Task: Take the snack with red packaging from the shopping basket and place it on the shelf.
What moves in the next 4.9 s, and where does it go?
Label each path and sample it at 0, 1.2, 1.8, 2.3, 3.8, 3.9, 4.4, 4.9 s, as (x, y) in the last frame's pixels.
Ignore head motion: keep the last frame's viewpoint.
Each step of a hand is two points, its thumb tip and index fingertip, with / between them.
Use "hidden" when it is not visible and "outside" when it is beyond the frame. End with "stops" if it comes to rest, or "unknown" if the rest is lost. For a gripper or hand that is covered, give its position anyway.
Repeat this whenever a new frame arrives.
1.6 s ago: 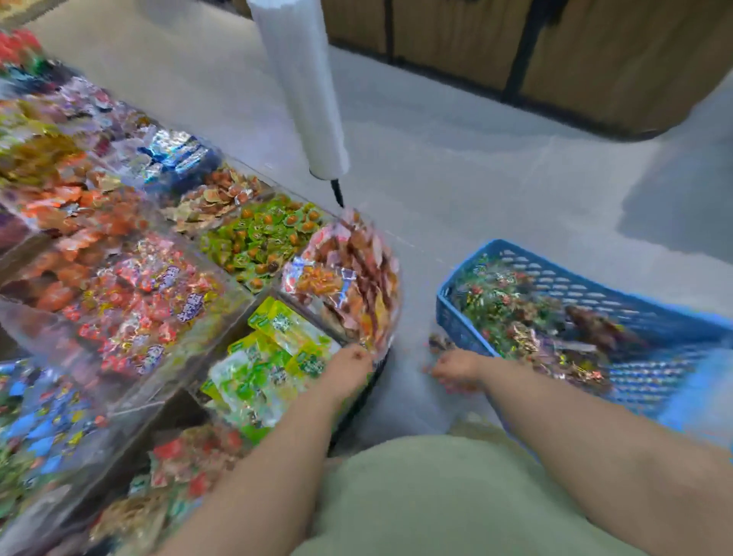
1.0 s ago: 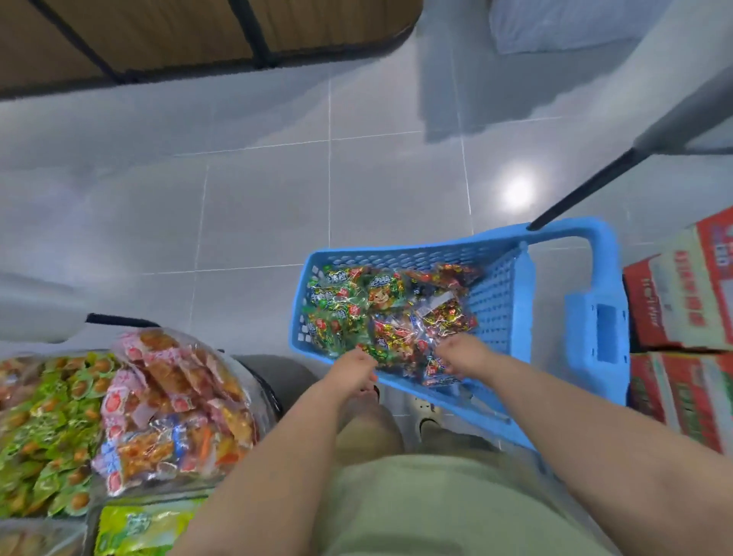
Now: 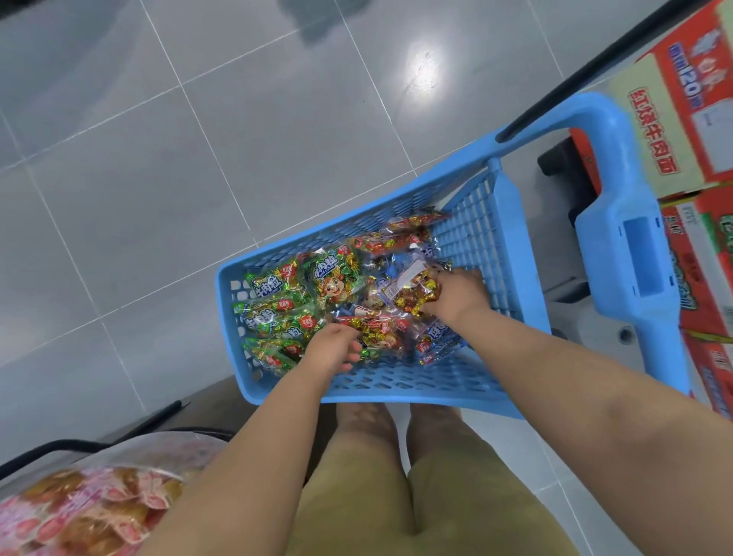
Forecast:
red beef snack packet: (412, 287) (277, 331) (272, 368) outside outside outside outside outside
red beef snack packet: (381, 331) (362, 331) (371, 294) outside outside outside outside outside
left hand: (353, 329)/(356, 332) (272, 317)/(265, 305) (260, 362)/(254, 350) outside outside outside outside outside
right hand: (421, 304)/(435, 279) (376, 340)/(374, 304) (386, 291)/(385, 274) outside outside outside outside outside

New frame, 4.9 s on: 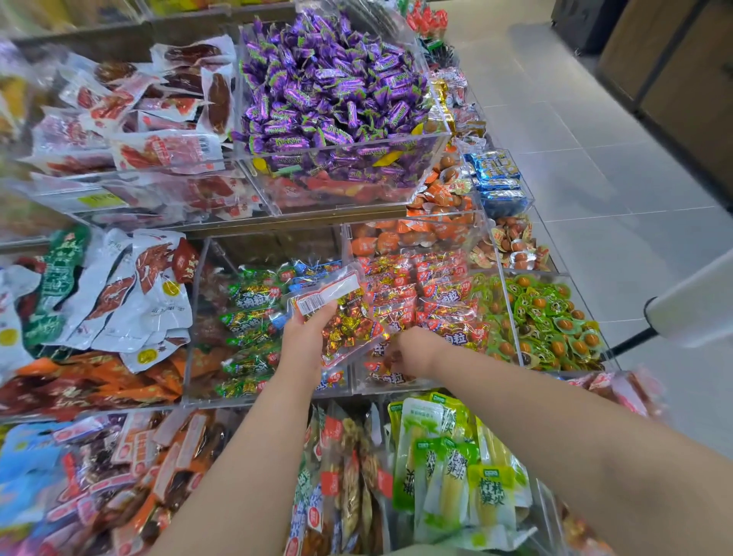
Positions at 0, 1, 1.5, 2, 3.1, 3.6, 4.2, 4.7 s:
red beef snack packet: (338, 316) (391, 298) (414, 321) (442, 349) (441, 353) hidden hidden hidden
left hand: (332, 299)/(325, 296) (373, 301)/(379, 298) (394, 311)/(392, 305) (355, 305)/(351, 310) (353, 306)/(354, 314) (449, 409)/(451, 393) outside outside
right hand: (394, 363)/(389, 360) (444, 302)/(413, 279) (424, 332)/(426, 317) (469, 352)/(446, 345) (427, 356)/(442, 317) (528, 458)/(518, 447) outside outside

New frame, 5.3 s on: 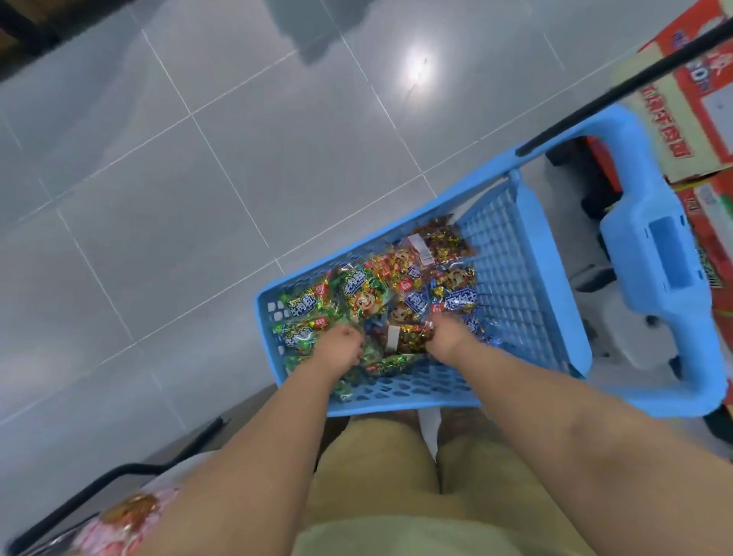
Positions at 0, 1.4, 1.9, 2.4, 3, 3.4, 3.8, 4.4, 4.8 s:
red beef snack packet: (407, 338) (378, 321) (361, 326) (350, 340) outside outside outside outside outside
red beef snack packet: (439, 244) (439, 244) (431, 246) (430, 290) (387, 552) outside outside outside outside
left hand: (355, 332)/(361, 337) (361, 298)/(365, 308) (356, 319)/(349, 315) (340, 328)/(328, 322) outside outside outside outside outside
right hand: (431, 340)/(426, 319) (438, 252)/(444, 254) (437, 251)/(439, 257) (440, 280)/(440, 276) (363, 512)/(320, 511) outside outside outside outside

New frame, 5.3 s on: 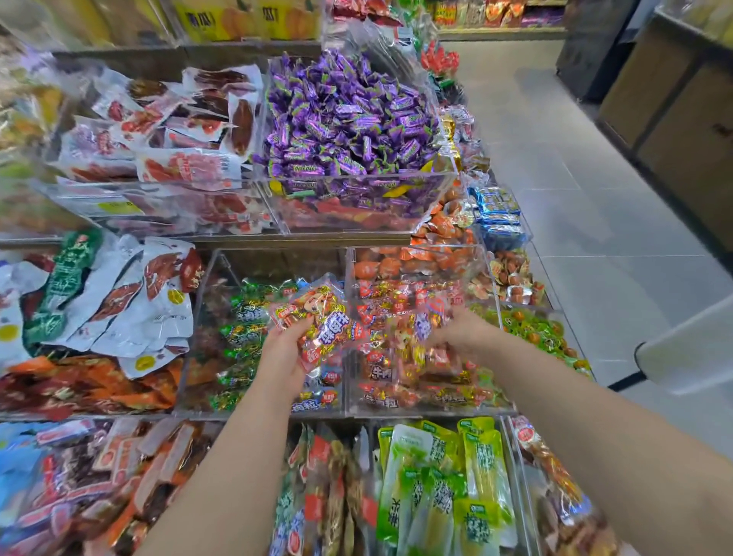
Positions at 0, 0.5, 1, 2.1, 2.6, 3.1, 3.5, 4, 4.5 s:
red beef snack packet: (315, 321) (315, 301) (314, 305) (320, 309) (368, 316) (389, 290) (386, 329) (388, 273) (386, 274)
red beef snack packet: (419, 340) (377, 266) (377, 267) (382, 265) (377, 246) stops
left hand: (316, 322)/(310, 314) (312, 301)/(313, 301) (310, 302)/(311, 303) (313, 304)/(315, 305) (368, 296)/(371, 295) (364, 288)/(365, 285) (396, 296)/(389, 293) (359, 318)/(347, 301) (354, 318)/(347, 296)
right hand: (422, 349)/(436, 316) (386, 267)/(375, 244) (393, 291)/(381, 284) (392, 274)/(416, 269) (377, 314)/(378, 292) (400, 322)/(411, 290) (393, 330)/(402, 318) (399, 291)/(407, 277) (398, 285)/(421, 276)

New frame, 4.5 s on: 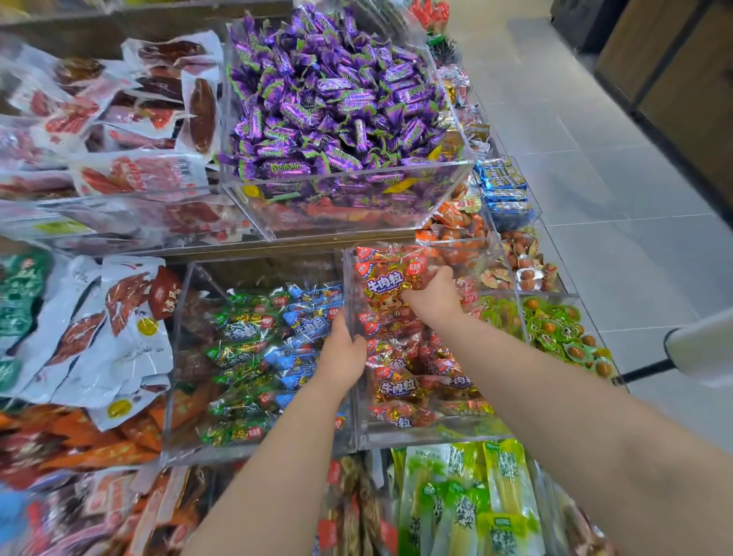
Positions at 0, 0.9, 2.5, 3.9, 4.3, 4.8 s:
left hand: (356, 328)/(346, 303) (379, 410)/(375, 394) outside outside outside outside
right hand: (403, 288)/(428, 275) (501, 429)/(501, 434) outside outside outside outside

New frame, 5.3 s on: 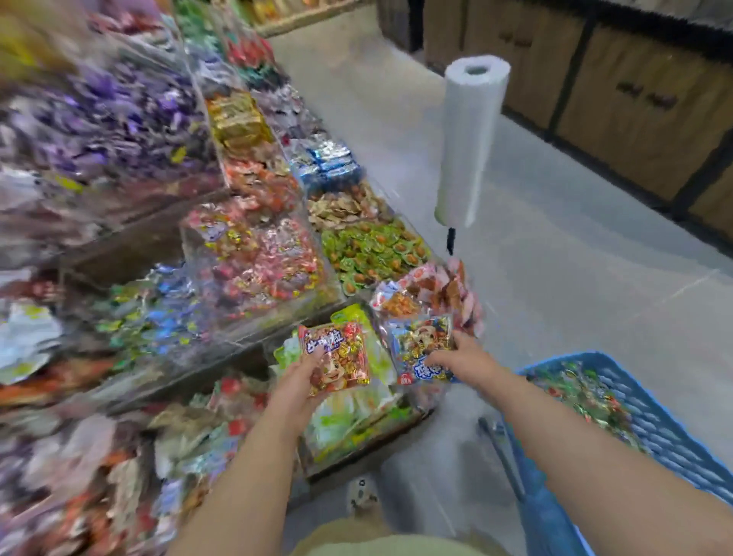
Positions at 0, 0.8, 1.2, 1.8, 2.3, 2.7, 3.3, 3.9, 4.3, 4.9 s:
red beef snack packet: (336, 357) (62, 367) (121, 324) (272, 231) (231, 241) (241, 248) (227, 240) stops
blue beef snack packet: (420, 350) (158, 319) (171, 301) (142, 341) (142, 341) (142, 341) (154, 332) (125, 284) (173, 250) (154, 285)
left hand: (322, 350)/(326, 357) (30, 366)/(33, 387) (92, 323)/(104, 334) (217, 249)/(204, 251) (212, 264)/(206, 265) (212, 265)/(210, 261) (170, 319)/(156, 319) (115, 292)/(98, 285) (161, 248)/(158, 245) (151, 274)/(144, 262)
right hand: (425, 361)/(430, 344) (146, 318)/(188, 295) (165, 303)/(190, 292) (273, 228)/(291, 213) (239, 240)/(244, 231) (252, 243)/(262, 233) (201, 303)/(219, 299) (200, 274)/(216, 263) (200, 276)/(204, 274) (162, 268)/(177, 238)

